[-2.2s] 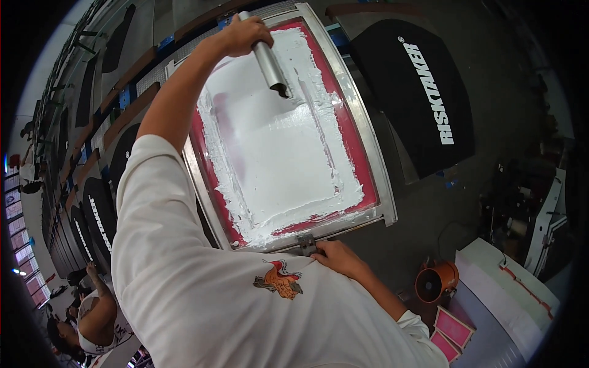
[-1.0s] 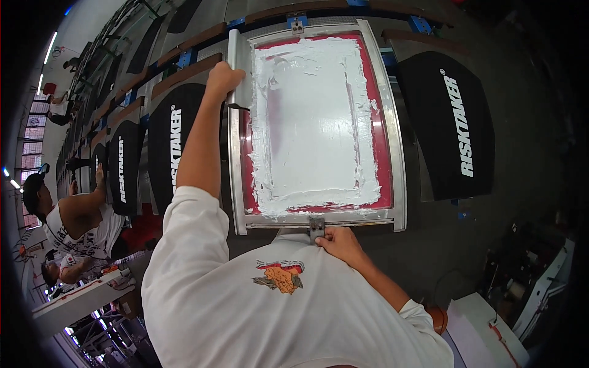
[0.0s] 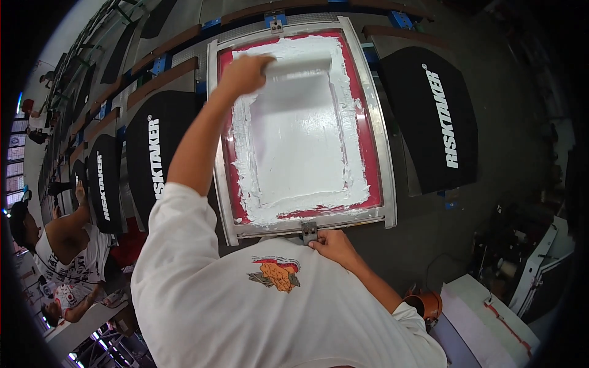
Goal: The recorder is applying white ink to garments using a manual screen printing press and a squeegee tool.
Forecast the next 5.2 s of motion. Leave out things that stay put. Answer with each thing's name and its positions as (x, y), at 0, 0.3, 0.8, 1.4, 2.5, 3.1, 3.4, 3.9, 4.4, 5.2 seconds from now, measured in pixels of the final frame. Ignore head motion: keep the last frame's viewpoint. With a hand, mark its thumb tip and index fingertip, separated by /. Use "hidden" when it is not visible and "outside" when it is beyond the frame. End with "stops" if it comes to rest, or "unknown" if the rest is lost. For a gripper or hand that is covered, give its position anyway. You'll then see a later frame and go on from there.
metal-handled squeegee: (287, 64) (280, 48) (308, 209) (279, 76) (296, 188) (303, 211) (282, 65) (298, 174) (287, 47) (281, 107)
left hand: (258, 74)/(273, 60) (256, 53)/(272, 40) (286, 219)/(300, 204) (259, 79)/(271, 66) (257, 192)/(261, 189) (262, 220)/(268, 213) (252, 79)/(251, 70) (258, 187)/(263, 181) (288, 58)/(289, 45) (281, 113)/(285, 98)
right hand: (312, 244)/(316, 241) (311, 243)/(318, 243) (307, 234)/(309, 231) (311, 243)/(315, 241) (333, 180)/(332, 181) (343, 202)/(331, 194) (319, 64)/(312, 58) (337, 171)/(330, 167) (310, 43)/(315, 22) (306, 235)/(311, 232)

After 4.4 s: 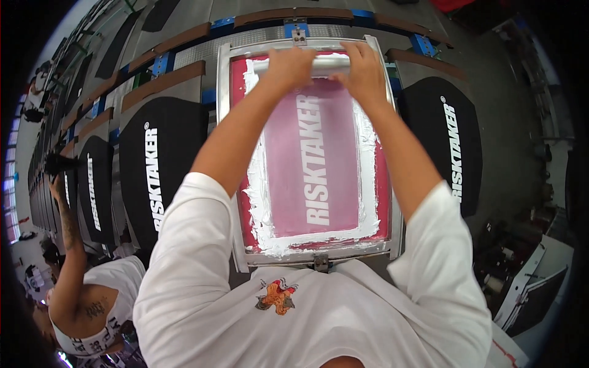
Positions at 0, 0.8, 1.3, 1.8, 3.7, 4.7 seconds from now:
metal-handled squeegee: (308, 65) (297, 135) (302, 202) (235, 179) (430, 131) (435, 188)
aluminum-framed red printing screen: (311, 149) (306, 150) (306, 149) (306, 148) (426, 148) (434, 146)
left hand: (306, 77)/(307, 62) (297, 142)/(301, 125) (300, 213)/(282, 195) (227, 181)/(225, 176) (424, 128)/(430, 118) (410, 193)/(414, 189)
right hand: (336, 67)/(345, 44) (312, 264)/(316, 260) (310, 262)/(312, 260) (392, 205)/(383, 206) (429, 242)/(427, 239) (453, 183)/(452, 183)

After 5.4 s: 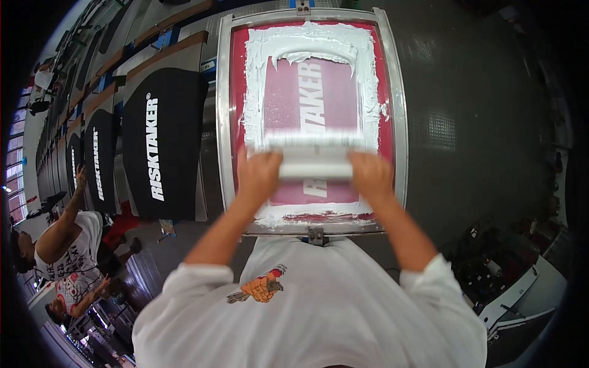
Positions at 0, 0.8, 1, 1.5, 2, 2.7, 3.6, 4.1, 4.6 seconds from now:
metal-handled squeegee: (315, 160) (309, 108) (309, 37) (317, 2) (309, 111) (312, 50) (326, 27) (325, 128) (329, 131)
aluminum-framed red printing screen: (311, 118) (311, 118) (311, 118) (311, 118) (318, 128) (316, 128) (316, 126) (319, 126) (322, 132)
left hand: (272, 165)/(276, 160) (267, 110)/(273, 107) (271, 41)/(274, 35) (294, 13)/outside (297, 111)/(305, 99) (294, 60)/(297, 43) (302, 24)/(317, 17) (311, 116)/(328, 117) (320, 112)/(337, 119)
right hand: (357, 162)/(352, 159) (354, 114)/(344, 100) (352, 47)/(346, 34) (329, 249)/(330, 252) (308, 241)/(310, 235) (310, 242)/(312, 240) (309, 249)/(312, 245) stops

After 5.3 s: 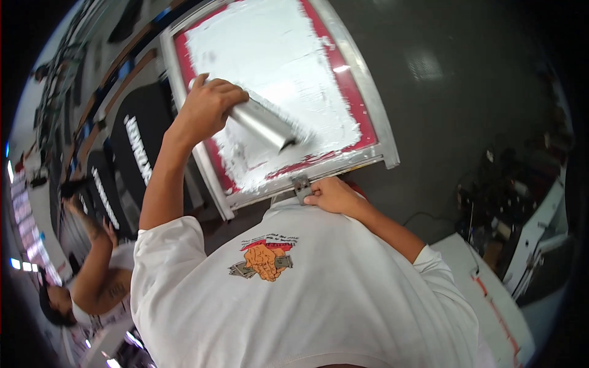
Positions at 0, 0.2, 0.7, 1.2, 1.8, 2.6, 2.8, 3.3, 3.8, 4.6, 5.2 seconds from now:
metal-handled squeegee: (250, 115) (215, 120) (225, 129) (218, 115) (238, 86) (183, 61) (202, 52) (239, 24) (229, 8) (275, 126) (257, 54)
aluminum-framed red printing screen: (274, 90) (275, 86) (271, 85) (271, 81) (268, 83) (265, 83) (269, 81) (265, 84) (269, 85) (269, 77) (270, 83)
left hand: (225, 105)/(243, 96) (212, 138)/(201, 124) (232, 138)/(219, 138) (222, 121)/(206, 123) (250, 87)/(239, 87) (185, 60)/(178, 61) (206, 49)/(198, 49) (229, 34)/(237, 19) (213, 16)/(224, 1) (255, 143)/(264, 120) (244, 69)/(246, 51)

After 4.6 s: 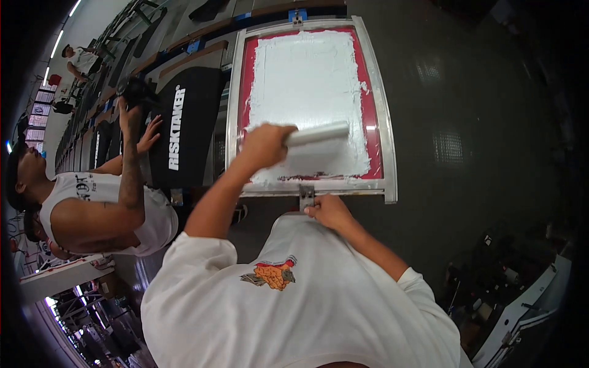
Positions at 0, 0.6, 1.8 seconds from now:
metal-handled squeegee: (302, 138) (307, 80) (270, 65)
left hand: (281, 146)/(294, 131) (292, 87)/(299, 74) (260, 90)/(256, 74)

